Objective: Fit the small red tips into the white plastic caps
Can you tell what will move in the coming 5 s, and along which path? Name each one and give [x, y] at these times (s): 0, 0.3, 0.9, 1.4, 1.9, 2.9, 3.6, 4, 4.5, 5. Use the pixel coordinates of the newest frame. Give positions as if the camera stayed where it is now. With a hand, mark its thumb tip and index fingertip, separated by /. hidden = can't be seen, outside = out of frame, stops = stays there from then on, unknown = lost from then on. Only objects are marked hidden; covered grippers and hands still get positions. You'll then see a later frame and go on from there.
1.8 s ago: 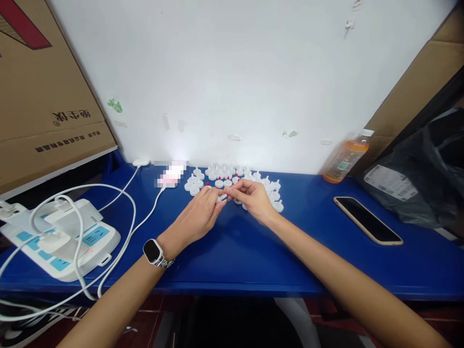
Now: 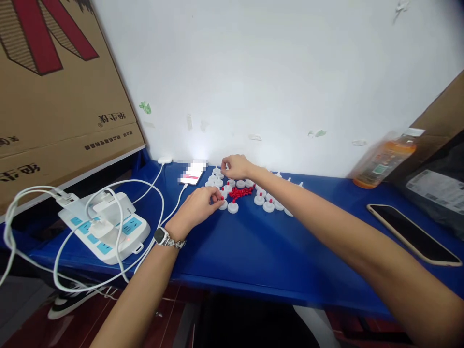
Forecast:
white plastic nozzle cap: [217, 172] [218, 177] [226, 192] [229, 193] [239, 194] [252, 202] hidden hidden hidden hidden
white plastic nozzle cap: hidden hidden hidden hidden hidden hidden [246, 172] [241, 182] [244, 185] [241, 186]
left hand: [225, 201]/[220, 203] [224, 195]/[219, 194] [231, 196]/[231, 189] [235, 196]/[234, 190] [245, 201]/[246, 188] [236, 201]/[235, 201] [241, 178]/[239, 179] [249, 186]/[248, 179] [250, 188]/[249, 183] [250, 192]/[249, 182]
right hand: [223, 173]/[223, 173] [220, 173]/[222, 174] [240, 199]/[236, 197] [240, 189]/[241, 192] [248, 186]/[251, 190] [250, 198]/[252, 201] [248, 166]/[248, 169] [250, 174]/[248, 180] [256, 183]/[255, 183] [253, 179]/[254, 182]

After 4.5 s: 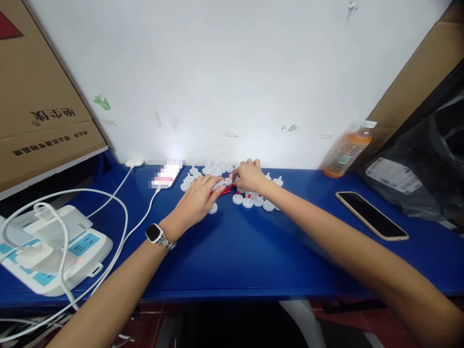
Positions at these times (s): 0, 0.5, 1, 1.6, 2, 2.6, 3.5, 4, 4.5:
white plastic nozzle cap: [219, 185] [216, 187] [218, 192] [224, 202] [236, 200] hidden hidden hidden hidden
white plastic nozzle cap: hidden hidden hidden hidden hidden [218, 172] [213, 191] stops
left hand: [225, 188]/[225, 182] [224, 192]/[224, 181] [226, 199]/[229, 183] [219, 191]/[216, 169] [207, 185]/[211, 183] [212, 188]/[213, 185] [220, 195]/[220, 190] [218, 194]/[217, 188] [216, 193]/[216, 187]
right hand: [235, 181]/[234, 181] [230, 178]/[232, 180] [222, 185]/[227, 188] [223, 196]/[227, 200] [232, 187]/[234, 187] [220, 166]/[220, 169] [230, 189]/[231, 192] stops

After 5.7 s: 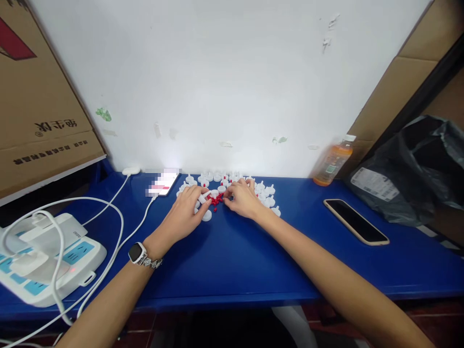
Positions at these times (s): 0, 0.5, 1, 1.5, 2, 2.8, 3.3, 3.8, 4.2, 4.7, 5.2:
white plastic nozzle cap: [204, 197] [210, 198] [211, 199] [212, 203] [213, 203] [224, 197] hidden hidden hidden hidden hidden
white plastic nozzle cap: hidden hidden hidden hidden hidden [213, 194] [213, 194] [211, 193] [211, 187] [214, 184] [218, 183]
left hand: [212, 202]/[210, 195] [216, 204]/[214, 195] [217, 205]/[217, 187] [219, 208]/[221, 191] [219, 209]/[221, 184] [204, 197]/[207, 195] [207, 199]/[208, 203] [205, 198]/[206, 201] [205, 198]/[206, 200] [205, 197]/[205, 199] [220, 196]/[227, 178]
right hand: [226, 198]/[227, 201] [219, 192]/[221, 188] [217, 192]/[220, 195] [220, 189]/[225, 196] [219, 193]/[226, 199] [222, 191]/[227, 194] [227, 193]/[228, 192] [212, 194]/[218, 189] [213, 187]/[220, 186] [214, 187]/[218, 183] [220, 189]/[219, 185]

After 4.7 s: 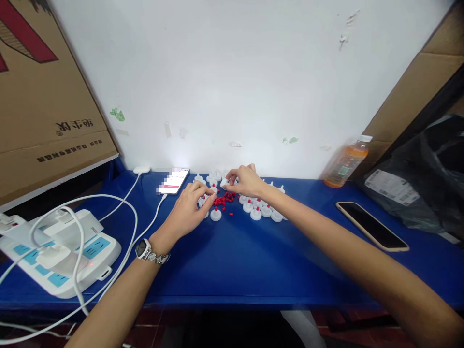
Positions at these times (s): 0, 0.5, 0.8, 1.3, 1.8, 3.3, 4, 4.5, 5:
white plastic nozzle cap: hidden hidden hidden hidden hidden hidden [220, 178] [218, 180] [207, 194]
left hand: [215, 196]/[216, 198] [230, 195]/[238, 178] [235, 187]/[230, 180] [225, 223]/[218, 212] [220, 221]/[219, 218] [216, 211]/[215, 211] [210, 202]/[204, 208] [213, 196]/[209, 187] [212, 197]/[215, 193]
right hand: [223, 187]/[227, 182] [231, 188]/[229, 184] [235, 179]/[235, 179] [222, 173]/[219, 175] [224, 180]/[223, 180] [224, 212]/[226, 213] [217, 178]/[218, 177] [217, 177]/[218, 181] [226, 208]/[227, 207]

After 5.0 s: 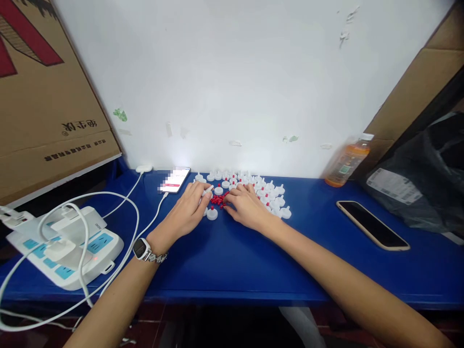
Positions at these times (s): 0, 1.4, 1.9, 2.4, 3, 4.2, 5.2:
white plastic nozzle cap: [207, 192] [222, 202] [230, 201] hidden hidden hidden hidden
left hand: [212, 195]/[214, 192] [228, 211]/[227, 183] [209, 188]/[206, 166] [207, 186]/[213, 183] [211, 191]/[214, 187] [219, 201]/[219, 196] [222, 205]/[225, 198]
right hand: [226, 206]/[227, 206] [225, 193]/[231, 199] [234, 194]/[235, 197] [237, 181]/[238, 181] [229, 164]/[227, 169] [225, 211]/[227, 207] [228, 197]/[231, 194]

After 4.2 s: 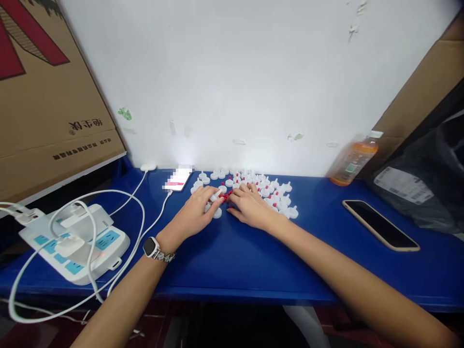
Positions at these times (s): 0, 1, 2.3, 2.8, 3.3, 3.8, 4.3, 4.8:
white plastic nozzle cap: [215, 195] [220, 199] [238, 208] hidden hidden hidden hidden hidden
white plastic nozzle cap: hidden hidden hidden [220, 173] [220, 171] [225, 196] stops
left hand: [223, 199]/[223, 194] [227, 203]/[229, 196] [224, 199]/[220, 173] [213, 194]/[217, 179] [215, 194]/[215, 181] [229, 203]/[230, 193] stops
right hand: [229, 209]/[231, 205] [232, 195]/[235, 192] [240, 202]/[239, 205] [234, 173]/[234, 173] [224, 167]/[225, 170] [240, 191]/[242, 192] [241, 190]/[242, 191] [234, 191]/[230, 191]

